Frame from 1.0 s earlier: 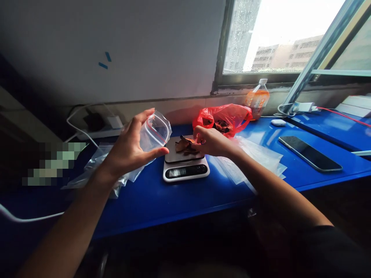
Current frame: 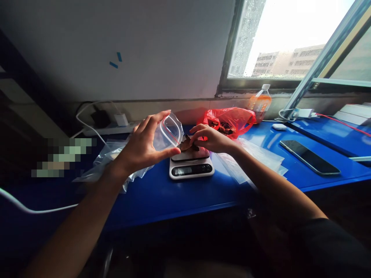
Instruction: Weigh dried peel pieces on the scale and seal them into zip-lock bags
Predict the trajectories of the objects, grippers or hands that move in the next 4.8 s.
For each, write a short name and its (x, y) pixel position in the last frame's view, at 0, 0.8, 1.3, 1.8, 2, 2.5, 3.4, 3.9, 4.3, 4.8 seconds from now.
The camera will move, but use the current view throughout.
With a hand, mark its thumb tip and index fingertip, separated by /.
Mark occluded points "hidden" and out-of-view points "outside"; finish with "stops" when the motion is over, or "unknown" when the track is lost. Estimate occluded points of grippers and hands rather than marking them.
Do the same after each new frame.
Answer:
clear zip-lock bag: (163, 141) (161, 142) (159, 140) (162, 142) (157, 140) (164, 160) (184, 159) (183, 161) (154, 134) (153, 149)
bunch of brown dried peel: (186, 144) (186, 145) (182, 144) (171, 136) (170, 147) (167, 179) (184, 169) (181, 170) (163, 149) (152, 163)
left hand: (181, 153)/(170, 113) (179, 148)/(169, 115) (177, 147)/(166, 115) (182, 149)/(164, 114) (177, 141)/(156, 109) (162, 128)/(176, 124) (165, 134)/(160, 130) (169, 129)/(159, 126) (123, 109)/(92, 109) (151, 120)/(138, 107)
right hand: (195, 143)/(190, 146) (195, 141)/(190, 145) (187, 140)/(182, 145) (170, 134)/(168, 142) (166, 119)/(155, 118) (186, 130)/(191, 131) (189, 130)/(189, 117) (171, 131)/(161, 118) (210, 111)/(211, 100) (183, 130)/(181, 128)

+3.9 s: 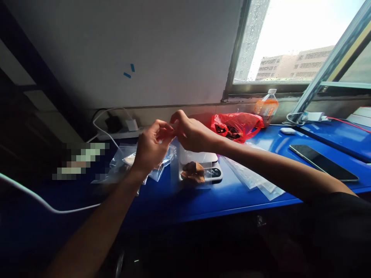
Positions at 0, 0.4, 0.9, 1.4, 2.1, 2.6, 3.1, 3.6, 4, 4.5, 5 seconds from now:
clear zip-lock bag: (194, 164) (170, 138) (186, 146) hidden (190, 135) (206, 128) (160, 148) (164, 149) (159, 151) stops
bunch of brown dried peel: (192, 173) (176, 152) (169, 165) (142, 174) (149, 170) (173, 160) (156, 162) (163, 159) (157, 155) (161, 155) (161, 155)
curled dried peel piece: hidden hidden hidden hidden hidden hidden hidden hidden (222, 139) (200, 155) (199, 153)
left hand: (181, 133)/(171, 131) (141, 116)/(115, 116) (165, 125)/(155, 114) (152, 127)/(131, 122) (151, 121)/(127, 124) (160, 120)/(145, 118) (148, 123)/(141, 114) (163, 141)/(161, 133) (159, 154)/(162, 151) (160, 151)/(165, 150) (204, 169)/(207, 158)
right hand: (182, 135)/(173, 123) (220, 115)/(221, 105) (195, 135)/(193, 132) (184, 144)/(181, 147) (193, 153)/(194, 152) (198, 142)/(204, 147) unknown

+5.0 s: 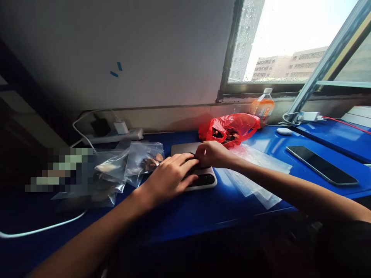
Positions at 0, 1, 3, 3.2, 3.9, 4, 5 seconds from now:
curled dried peel piece: hidden hidden (233, 124) (234, 132) (197, 157) stops
left hand: (196, 177)/(200, 164) (187, 148)/(189, 147) (178, 154)/(179, 154) (179, 155)/(181, 155) (181, 159)/(182, 158) (179, 158)/(181, 157) (177, 158)/(178, 157)
right hand: (199, 158)/(197, 160) (200, 145)/(191, 140) (233, 125)/(235, 128) (234, 129)/(234, 133) (208, 147)/(202, 145) (223, 135)/(218, 133) (235, 143)/(234, 139)

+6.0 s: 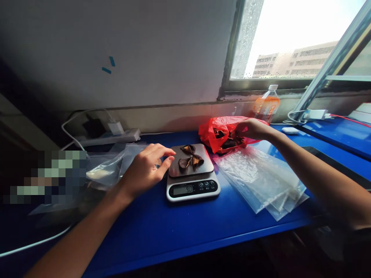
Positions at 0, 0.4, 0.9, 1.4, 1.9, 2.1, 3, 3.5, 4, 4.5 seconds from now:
small dried peel piece: hidden hidden hidden hidden hidden hidden hidden (239, 124) (231, 128) (215, 144)
left hand: (172, 157)/(174, 158) (173, 158)/(175, 159) (174, 160)/(177, 160) (175, 162)/(179, 162) (175, 162)/(178, 161) (175, 162)/(178, 161) (175, 164)/(178, 161) (175, 164)/(178, 162) stops
right hand: (240, 134)/(238, 135) (236, 137)/(237, 138) (243, 134)/(240, 134) (242, 143)/(239, 143) (240, 142)/(234, 141) (241, 143)/(234, 144) (240, 137)/(233, 130) (242, 122)/(242, 118) (234, 126)/(230, 122) (217, 145)/(213, 141)

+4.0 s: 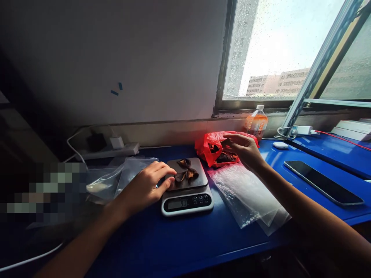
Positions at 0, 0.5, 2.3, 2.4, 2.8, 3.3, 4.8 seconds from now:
small dried peel piece: (225, 143) (208, 159) (199, 166) stops
clear zip-lock bag: (243, 193) (243, 193) (243, 193) (243, 193) (240, 191) (244, 194) (196, 220)
right hand: (226, 142)/(223, 138) (211, 159)/(208, 156) (224, 174)/(217, 171) (224, 174)/(217, 170) (226, 172)/(217, 169) (225, 175)/(226, 174) (200, 195)/(190, 181)

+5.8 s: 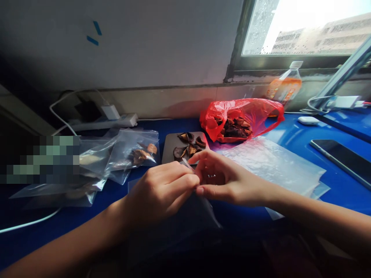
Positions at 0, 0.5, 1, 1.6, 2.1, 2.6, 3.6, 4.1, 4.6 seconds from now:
curled dried peel piece: (183, 146) (183, 146) (183, 146) (183, 146) (183, 146) (183, 146) (176, 148) (170, 154) hidden
small dried peel piece: (200, 143) (200, 143) (200, 143) (200, 143) (201, 138) (188, 135) (175, 139) (152, 129) hidden
clear zip-lock bag: (180, 216) (188, 216) (190, 210) (148, 167) (117, 163) (101, 159) (108, 156) (115, 159) (119, 158)
left hand: (194, 184)/(197, 190) (191, 183)/(198, 191) (189, 187)/(199, 194) (174, 192)/(165, 122) (160, 170)/(130, 95) (153, 163)/(126, 96) (153, 155)/(131, 102) (160, 152)/(131, 101) (159, 153)/(133, 104)
right hand: (193, 198)/(190, 171) (202, 192)/(201, 178) (204, 201)/(194, 187) (199, 164)/(200, 154) (205, 139)/(207, 145) (192, 139)/(188, 139) (181, 141)/(181, 144) (163, 119)/(143, 124) (174, 154)/(176, 153)

